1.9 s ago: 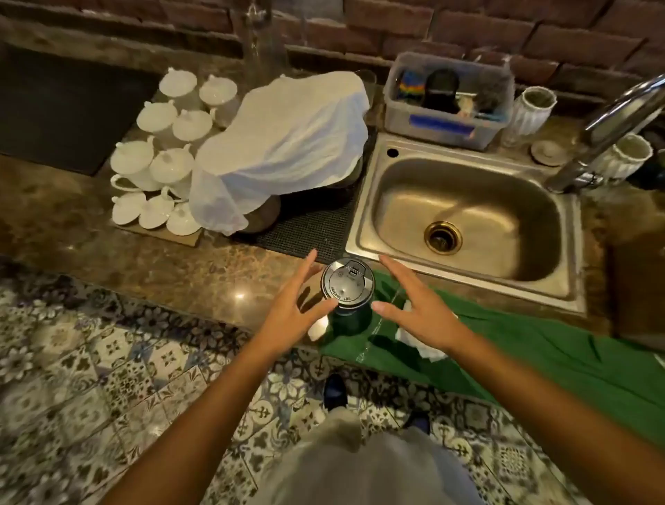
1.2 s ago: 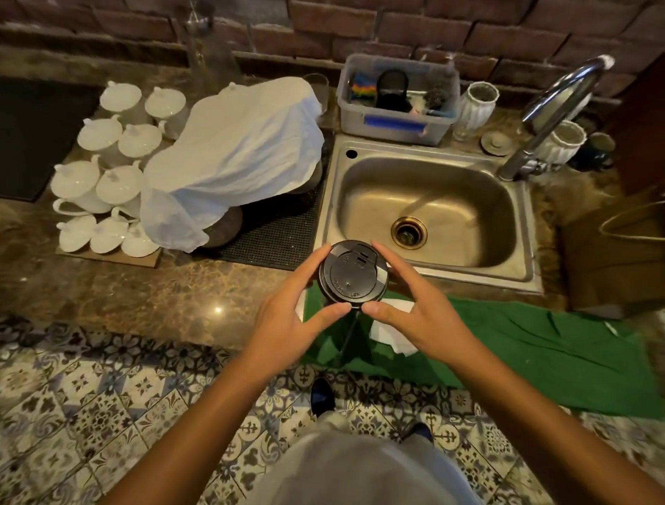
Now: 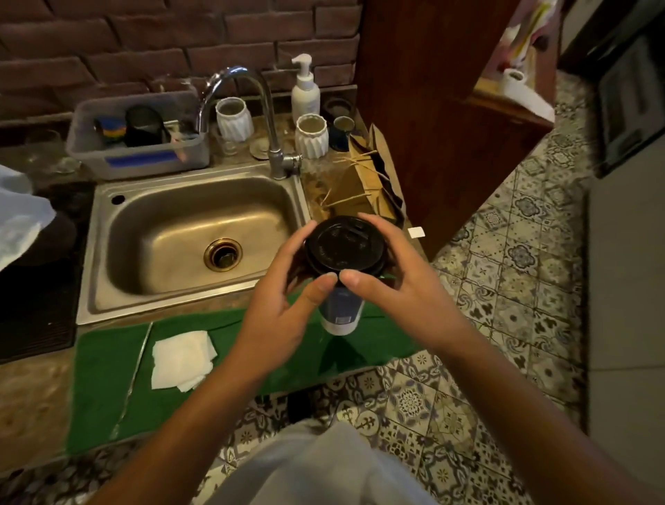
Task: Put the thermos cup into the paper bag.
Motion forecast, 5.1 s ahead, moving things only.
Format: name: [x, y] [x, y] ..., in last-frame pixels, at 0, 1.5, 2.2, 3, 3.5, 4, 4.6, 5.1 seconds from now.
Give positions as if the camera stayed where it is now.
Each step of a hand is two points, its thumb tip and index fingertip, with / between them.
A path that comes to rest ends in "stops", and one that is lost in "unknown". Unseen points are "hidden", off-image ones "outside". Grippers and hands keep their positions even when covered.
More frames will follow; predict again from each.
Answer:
blue cup with black lid: [344, 271] [472, 50] [465, 99] [457, 63] [453, 118] [426, 154] [384, 174] [370, 164]
brown paper bag: [364, 193] [370, 218] [388, 219] [381, 219] [384, 216] [380, 221] [375, 220] [364, 216]
left hand: [335, 274]/[319, 224] [394, 183]/[384, 179] [395, 188]/[394, 182] [392, 182]/[386, 170] [383, 185]/[384, 171] [374, 191]/[375, 175] [362, 192]/[370, 175] [344, 189]/[347, 173]
right hand: [345, 276]/[359, 215] [532, 38]/[511, 34] [465, 101]/[484, 72] [512, 47]/[488, 46] [467, 107]/[475, 97] [417, 170]/[426, 123] [382, 194]/[374, 147] [362, 187]/[374, 146]

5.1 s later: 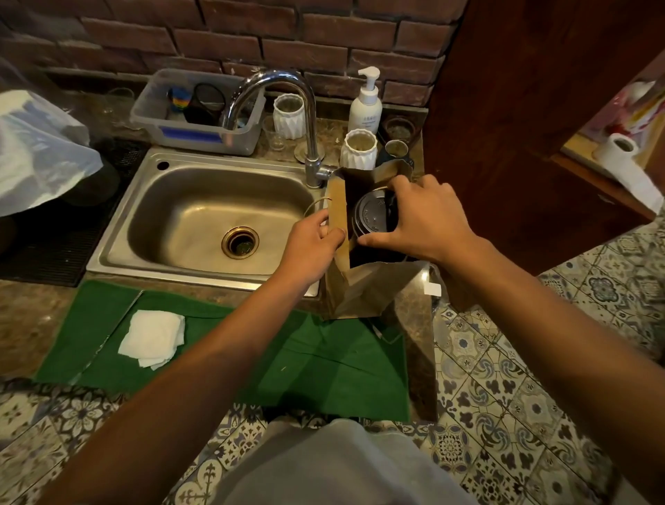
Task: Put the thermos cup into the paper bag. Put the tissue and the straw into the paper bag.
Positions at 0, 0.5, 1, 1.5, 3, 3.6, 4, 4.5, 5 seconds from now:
blue cup with black lid: [374, 214] [373, 211] [357, 211] [351, 232] stops
thin wrapped straw: [108, 336] [108, 336] [108, 336] [108, 336] [108, 336] [108, 336] [108, 336] [99, 326] [59, 286]
left hand: [342, 230]/[352, 214] [340, 220]/[323, 186] [341, 218]/[322, 184] [332, 215]/[310, 182] [217, 272]/[201, 248] [87, 324]/[78, 308] [88, 338]/[81, 319] [96, 341]/[101, 329] [67, 305]/[75, 275]
right hand: [358, 236]/[393, 192] [364, 234]/[385, 188] [353, 230]/[357, 178] [376, 219]/[372, 160] [323, 232]/[327, 187] [143, 305]/[160, 267] [140, 328]/[174, 304] [159, 332]/[171, 312] [157, 323]/[158, 302]

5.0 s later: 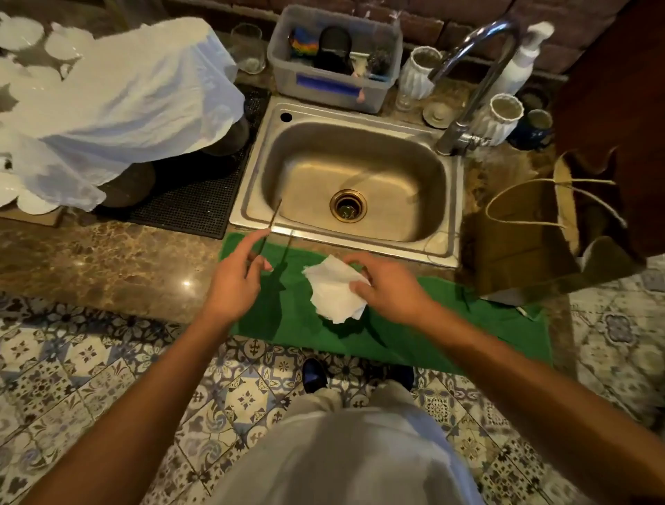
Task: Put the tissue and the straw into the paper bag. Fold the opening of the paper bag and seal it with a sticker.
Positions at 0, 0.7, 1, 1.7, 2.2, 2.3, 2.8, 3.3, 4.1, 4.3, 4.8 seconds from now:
brown paper bag: [551, 231] [551, 231] [551, 231] [561, 260] [570, 251] [571, 248] [576, 248] [574, 242] [558, 249] [551, 240] [569, 238]
white tissue: [336, 288] outside outside [654, 182] [628, 210] [609, 230] [586, 246] [565, 249] hidden hidden hidden
thin wrapped straw: [264, 239] [528, 167] [557, 176] [566, 201] [570, 186] [566, 180] [574, 183] [558, 179] [601, 150] [626, 150] outside
left hand: [258, 258]/[266, 229] [480, 197]/[513, 188] [559, 209]/[548, 190] [584, 224]/[566, 218] [572, 221]/[565, 219] [573, 217]/[563, 217] [582, 221]/[572, 221] [571, 217]/[555, 213] [567, 231]/[553, 205] [573, 239]/[557, 205] [575, 228]/[565, 187]
right hand: [355, 283]/[346, 262] outside outside [658, 205]/[658, 175] [645, 219]/[653, 202] [625, 234]/[624, 222] [609, 247]/[589, 246] [584, 238]/[580, 237] [573, 167]/[565, 176] [602, 153]/[582, 170] outside/[656, 162]

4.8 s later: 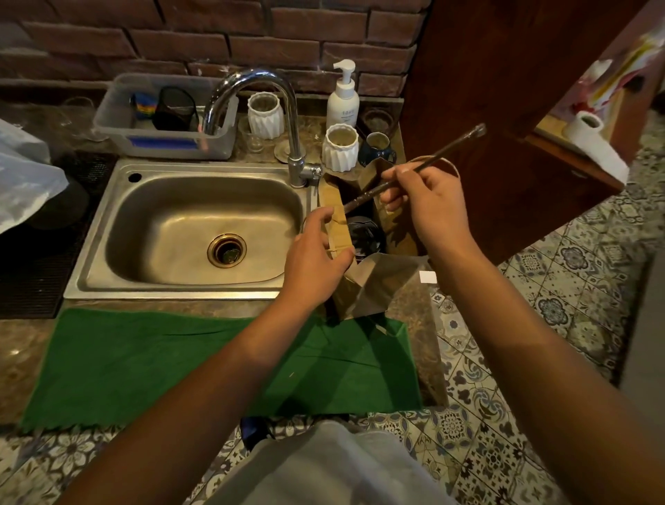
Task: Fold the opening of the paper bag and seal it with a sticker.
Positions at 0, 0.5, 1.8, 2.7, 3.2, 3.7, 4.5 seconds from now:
brown paper bag: [372, 255] [363, 256] [353, 257] [351, 267] [349, 272] [339, 268] [340, 267]
thin wrapped straw: [414, 170] [392, 219] hidden hidden hidden hidden hidden
left hand: [353, 249]/[335, 212] [341, 246]/[335, 213] [329, 236]/[329, 203] [326, 237]/[322, 204] [317, 238]/[311, 204] [315, 237]/[309, 201] [338, 255]/[342, 251]
right hand: [404, 170]/[387, 178] [375, 233]/[377, 237] [362, 268]/[363, 257] [341, 243]/[335, 241] [324, 255]/[326, 253] [340, 220]/[352, 227] [362, 235]/[365, 248]

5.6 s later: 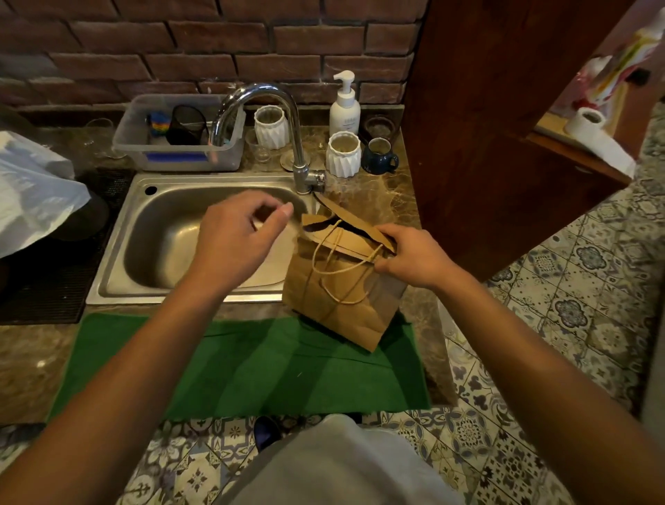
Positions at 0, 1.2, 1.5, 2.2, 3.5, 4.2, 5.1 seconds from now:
brown paper bag: [344, 279] [339, 300] [325, 317] [334, 310] [339, 313] [337, 326] [344, 327]
left hand: [291, 207]/[288, 211] [336, 246]/[335, 237] [327, 254]/[327, 249] [317, 264]/[323, 243] [329, 273]/[322, 268] [322, 291]/[302, 281] [335, 286]/[310, 290]
right hand: [374, 266]/[364, 236] [366, 250]/[356, 239] [353, 280]/[348, 250] [334, 270]/[338, 262] [353, 279]/[373, 272] [345, 291]/[354, 279] [332, 273]/[346, 274]

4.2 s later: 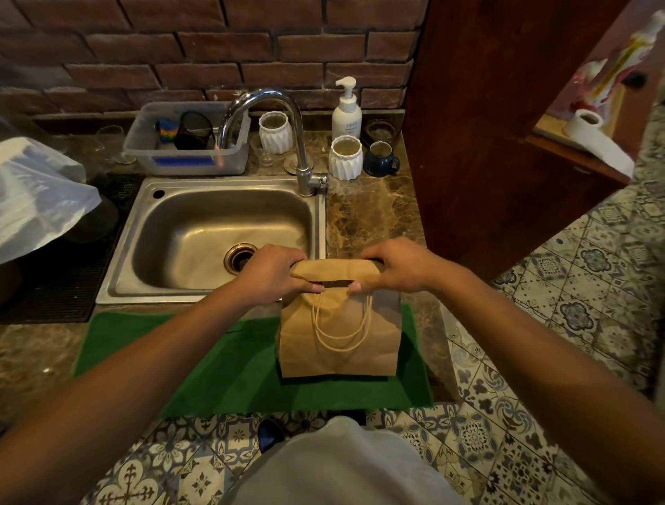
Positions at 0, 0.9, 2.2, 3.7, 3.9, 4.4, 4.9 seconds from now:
brown paper bag: [340, 321] [347, 322] [357, 317] [373, 306] [370, 307] [356, 296] [351, 295]
left hand: [325, 287]/[305, 277] [337, 281]/[313, 286] [342, 270]/[326, 278] [360, 261]/[350, 271] [359, 265]/[349, 275] [344, 258]/[329, 273] [336, 260]/[321, 276]
right hand: [347, 286]/[356, 276] [335, 269]/[348, 270] [367, 260]/[372, 261] [375, 257]/[385, 252] [388, 252]/[397, 255] [453, 250]/[455, 258] [437, 274]/[438, 280]

